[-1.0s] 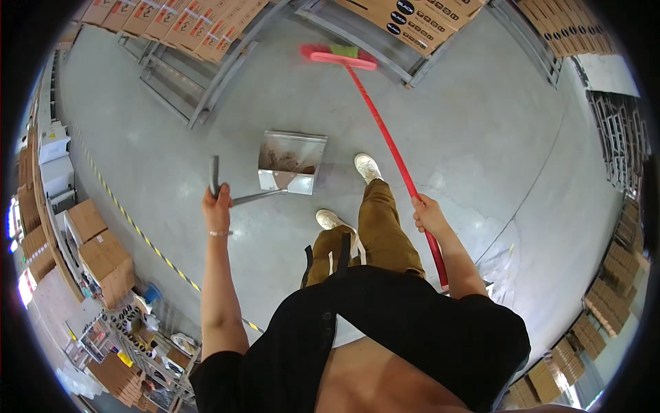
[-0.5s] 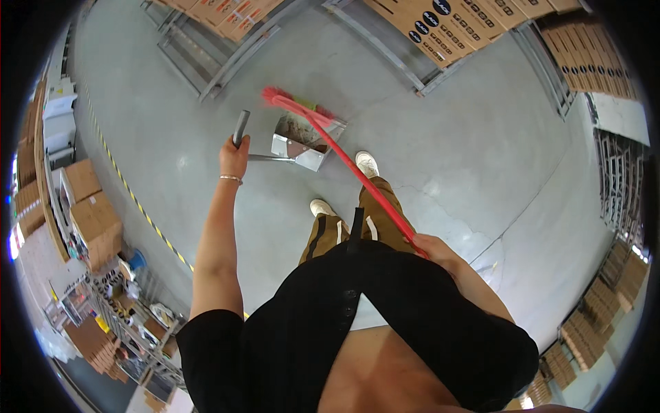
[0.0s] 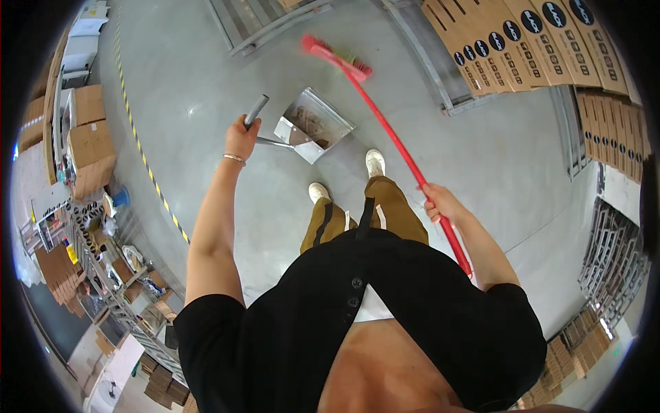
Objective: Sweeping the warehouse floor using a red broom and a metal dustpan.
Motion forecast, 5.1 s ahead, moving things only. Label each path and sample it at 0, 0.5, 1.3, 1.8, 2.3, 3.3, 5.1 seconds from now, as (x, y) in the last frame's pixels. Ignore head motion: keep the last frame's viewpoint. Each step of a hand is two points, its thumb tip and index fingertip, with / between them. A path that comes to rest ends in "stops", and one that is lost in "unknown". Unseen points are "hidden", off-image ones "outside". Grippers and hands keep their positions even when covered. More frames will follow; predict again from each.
red broom: (386, 126) (296, 116) (153, 85) (112, 71) (111, 37) (82, 44) (69, 60)
long-handled metal dustpan: (311, 127) (268, 145) (160, 170) (123, 152) (101, 109) (76, 94) (52, 114)
left hand: (258, 118)/(251, 125) (223, 146)/(220, 152) (131, 191)/(136, 199) (103, 173)/(106, 177) (80, 136)/(83, 137) (69, 111)/(71, 110) (54, 98)/(54, 100)
right hand: (426, 187)/(419, 192) (406, 196)/(394, 203) (187, 97)/(191, 91) (126, 71)/(127, 66) (121, 35)/(121, 33) (84, 34)/(85, 33) (66, 59)/(67, 59)

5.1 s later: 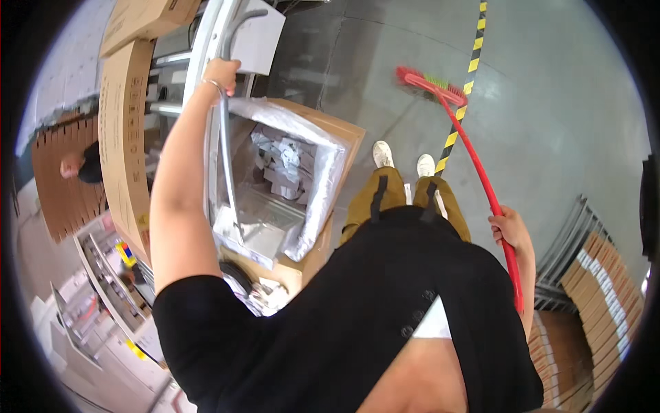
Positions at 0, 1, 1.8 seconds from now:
red broom: (471, 153) (512, 161) (514, 157)
long-handled metal dustpan: (258, 227) (343, 107) (315, 71)
right hand: (492, 219)/(493, 218) (504, 208)/(506, 212) (497, 209)/(500, 217)

